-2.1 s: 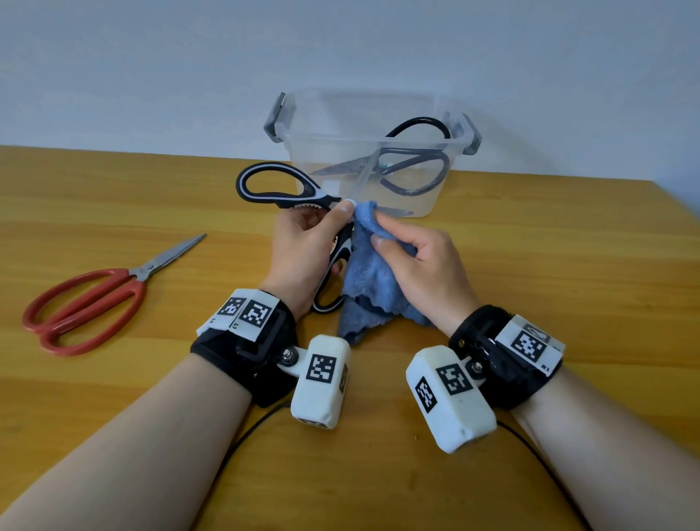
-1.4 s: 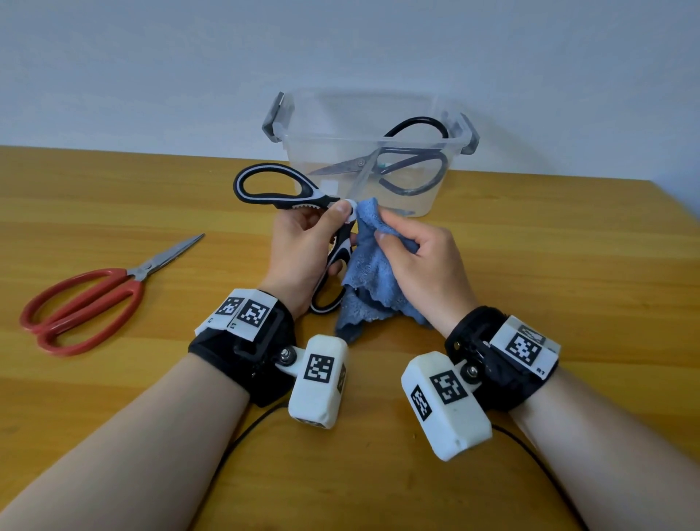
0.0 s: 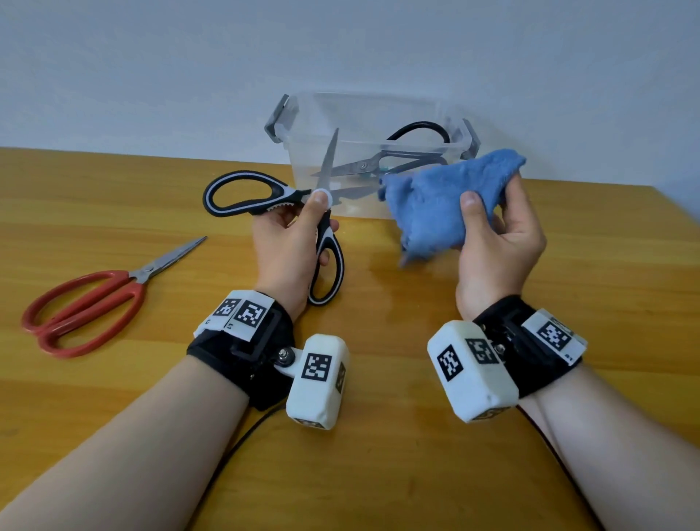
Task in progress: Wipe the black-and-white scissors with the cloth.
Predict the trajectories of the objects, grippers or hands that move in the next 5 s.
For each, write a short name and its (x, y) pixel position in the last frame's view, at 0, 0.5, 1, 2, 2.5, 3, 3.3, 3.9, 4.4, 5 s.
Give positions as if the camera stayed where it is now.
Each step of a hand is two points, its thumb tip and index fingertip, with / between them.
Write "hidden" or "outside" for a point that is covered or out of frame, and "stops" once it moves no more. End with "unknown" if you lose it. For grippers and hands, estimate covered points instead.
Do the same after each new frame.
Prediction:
black-and-white scissors: (317, 199) (333, 205) (365, 225) (361, 231) (359, 230) (363, 233) (359, 231) (359, 229) (356, 226) (346, 220)
blue cloth: (443, 200) (438, 203) (432, 189) (421, 210) (416, 212) (416, 210) (412, 211) (410, 212) (411, 206) (417, 220)
left hand: (323, 193)/(324, 207) (335, 200)/(336, 212) (369, 220)/(369, 231) (373, 226)/(365, 242) (368, 225)/(350, 244) (371, 224)/(354, 245) (367, 224)/(351, 243) (366, 224)/(348, 239) (363, 220)/(346, 233) (350, 216)/(336, 226)
right hand: (467, 201)/(493, 169) (451, 208)/(457, 186) (413, 211)/(402, 211) (399, 222)/(400, 224) (378, 243)/(380, 241) (383, 238)/(382, 234) (377, 243)/(378, 241) (377, 243)/(378, 243) (377, 243)/(378, 238) (405, 237)/(409, 245)

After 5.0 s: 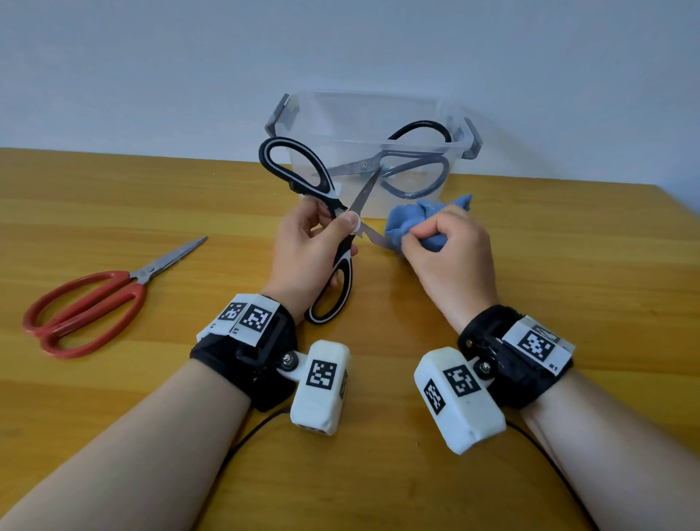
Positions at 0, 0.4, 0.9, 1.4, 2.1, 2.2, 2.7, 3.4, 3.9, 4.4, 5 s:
black-and-white scissors: (347, 220) (355, 225) (335, 211) (359, 225) (371, 239) (373, 241) (370, 238) (370, 232) (362, 226) (364, 227) (372, 242)
blue cloth: (418, 220) (410, 215) (421, 220) (410, 216) (409, 229) (411, 229) (408, 235) (430, 220) (431, 199) (415, 226) (407, 232)
left hand: (350, 216)/(337, 226) (358, 219)/(345, 230) (337, 204)/(325, 220) (360, 219)/(347, 233) (379, 240)/(365, 260) (381, 241)/(360, 262) (378, 239)/(365, 257) (375, 230)/(358, 251) (369, 222)/(352, 241) (371, 224)/(354, 239) (377, 242)/(360, 259)
right hand: (406, 237)/(410, 245) (376, 244)/(376, 242) (406, 238)/(410, 247) (387, 249)/(395, 251) (391, 233)/(390, 229) (398, 228)/(397, 227) (397, 229)/(398, 228) (456, 200)/(458, 198) (423, 214)/(478, 167) (405, 226)/(434, 226) (397, 228)/(396, 212)

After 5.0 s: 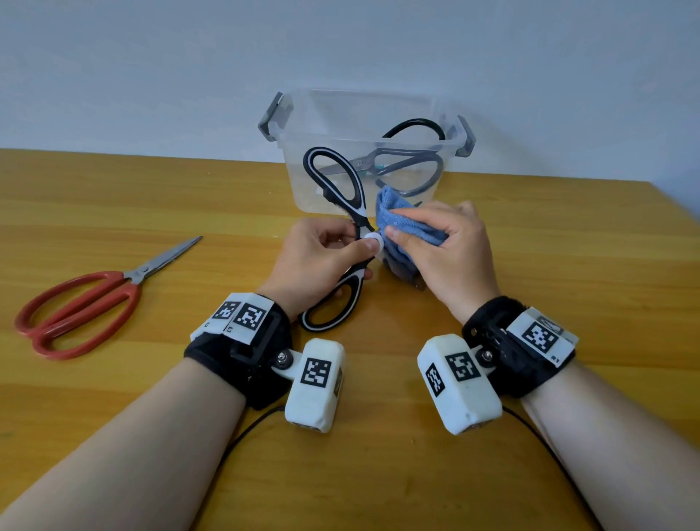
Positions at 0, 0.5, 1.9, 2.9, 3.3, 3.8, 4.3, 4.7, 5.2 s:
black-and-white scissors: (367, 241) (368, 242) (367, 236) (366, 237) (370, 242) (357, 232) (334, 208) (355, 223) (357, 225)
blue cloth: (402, 230) (405, 233) (432, 208) (408, 218) (435, 218) (402, 227) (410, 229) (404, 220) (409, 208)
left hand: (372, 241)/(355, 258) (374, 241)/(357, 255) (373, 235)/(353, 255) (372, 234)/(357, 256) (376, 242)/(354, 263) (364, 227)/(352, 245) (339, 207)/(323, 223) (359, 223)/(346, 235) (365, 224)/(349, 240)
right hand: (392, 226)/(391, 210) (388, 233)/(393, 221) (441, 201)/(441, 177) (404, 222)/(407, 202) (438, 203)/(444, 197) (379, 237)/(381, 237) (402, 232)/(414, 242) (378, 245)/(379, 241) (407, 215)/(406, 206)

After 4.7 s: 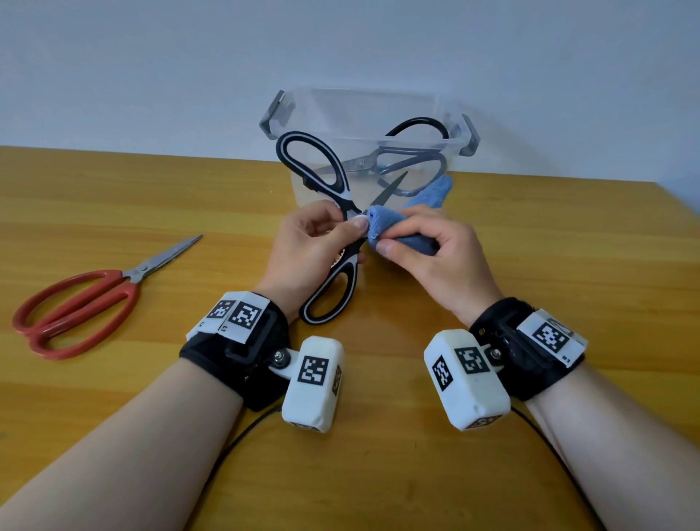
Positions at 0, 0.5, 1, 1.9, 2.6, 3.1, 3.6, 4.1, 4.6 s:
black-and-white scissors: (357, 222) (359, 224) (369, 236) (369, 237) (359, 226) (328, 184) (368, 217) (372, 203) (349, 192)
blue cloth: (407, 219) (412, 207) (423, 212) (423, 225) (400, 227) (406, 239) (399, 258) (381, 259) (387, 240)
left hand: (361, 222)/(347, 234) (366, 223)/(350, 240) (375, 236)/(359, 258) (371, 237)/(350, 256) (364, 227)/(351, 255) (326, 192)/(329, 176) (376, 226)/(388, 200) (286, 187)/(268, 176) (345, 199)/(352, 218)
right hand: (380, 245)/(381, 241) (410, 214)/(408, 205) (426, 207)/(422, 192) (429, 211)/(426, 203) (389, 243)/(386, 241) (431, 218)/(417, 220) (377, 244)/(378, 243) (404, 236)/(397, 230) (393, 232)/(384, 216)

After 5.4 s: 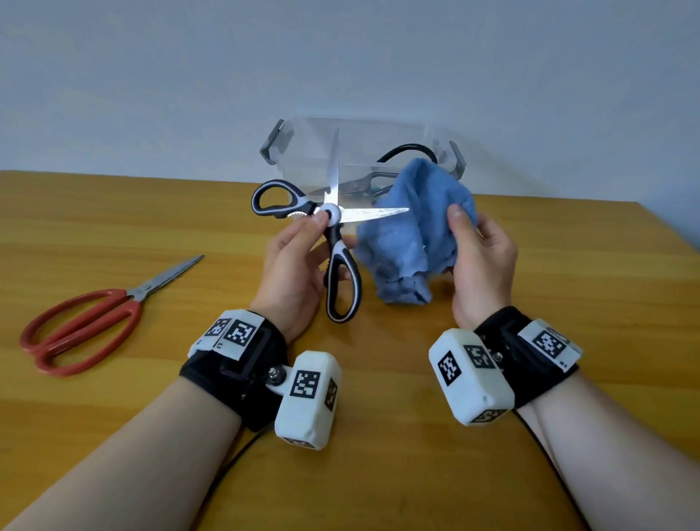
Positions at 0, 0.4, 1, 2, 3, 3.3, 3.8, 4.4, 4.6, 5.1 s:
black-and-white scissors: (327, 216) (351, 231) (369, 249) (380, 260) (373, 255) (380, 257) (383, 260) (345, 220) (368, 234) (373, 240)
blue cloth: (413, 230) (399, 215) (403, 234) (404, 246) (395, 245) (406, 239) (424, 231) (396, 228) (392, 233) (407, 234)
left hand: (326, 218)/(340, 222) (352, 228)/(368, 240) (369, 250)/(362, 271) (384, 260)/(371, 275) (379, 258)/(363, 276) (385, 262)/(367, 275) (384, 262)/(368, 275) (352, 227)/(352, 232) (373, 245)/(370, 246) (376, 251)/(368, 237)
right hand: (451, 209)/(449, 217) (426, 214)/(428, 228) (392, 240)/(390, 238) (400, 238)/(393, 246) (386, 244)/(379, 255) (408, 237)/(397, 237) (436, 224)/(427, 223) (396, 244)/(379, 227) (383, 247)/(372, 241) (406, 233)/(398, 229)

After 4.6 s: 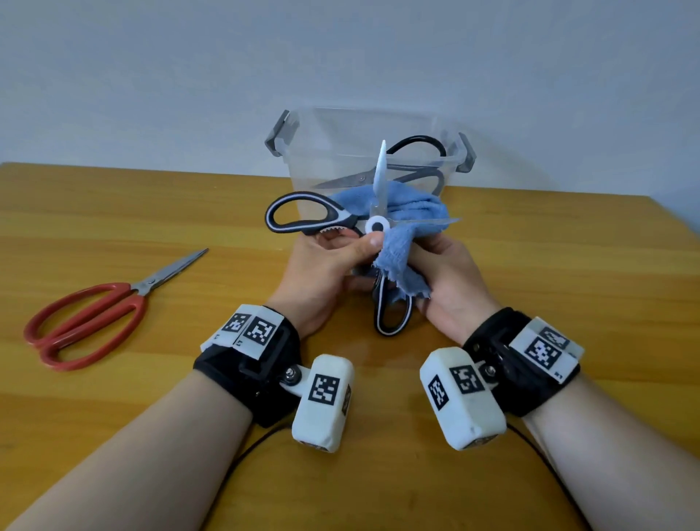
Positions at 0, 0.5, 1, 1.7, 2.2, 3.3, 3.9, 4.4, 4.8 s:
black-and-white scissors: (376, 228) (381, 234) (357, 214) (383, 232) (371, 226) (380, 230) (376, 228) (362, 228) (372, 255)
blue cloth: (400, 227) (415, 228) (416, 223) (411, 220) (429, 229) (411, 232) (428, 230) (442, 214) (415, 250)
left hand: (382, 238)/(378, 240) (384, 245)/(375, 231) (362, 224)/(370, 220) (386, 244)/(384, 230) (373, 238)/(375, 234) (384, 242)/(378, 243) (375, 235)/(373, 237) (356, 226)/(363, 242) (381, 254)/(368, 266)
right hand: (392, 240)/(380, 234) (414, 227)/(407, 223) (422, 216)/(395, 220) (407, 223)/(398, 222) (442, 208)/(429, 213) (394, 231)/(390, 229) (426, 221)/(417, 226) (445, 205)/(427, 207) (389, 262)/(378, 249)

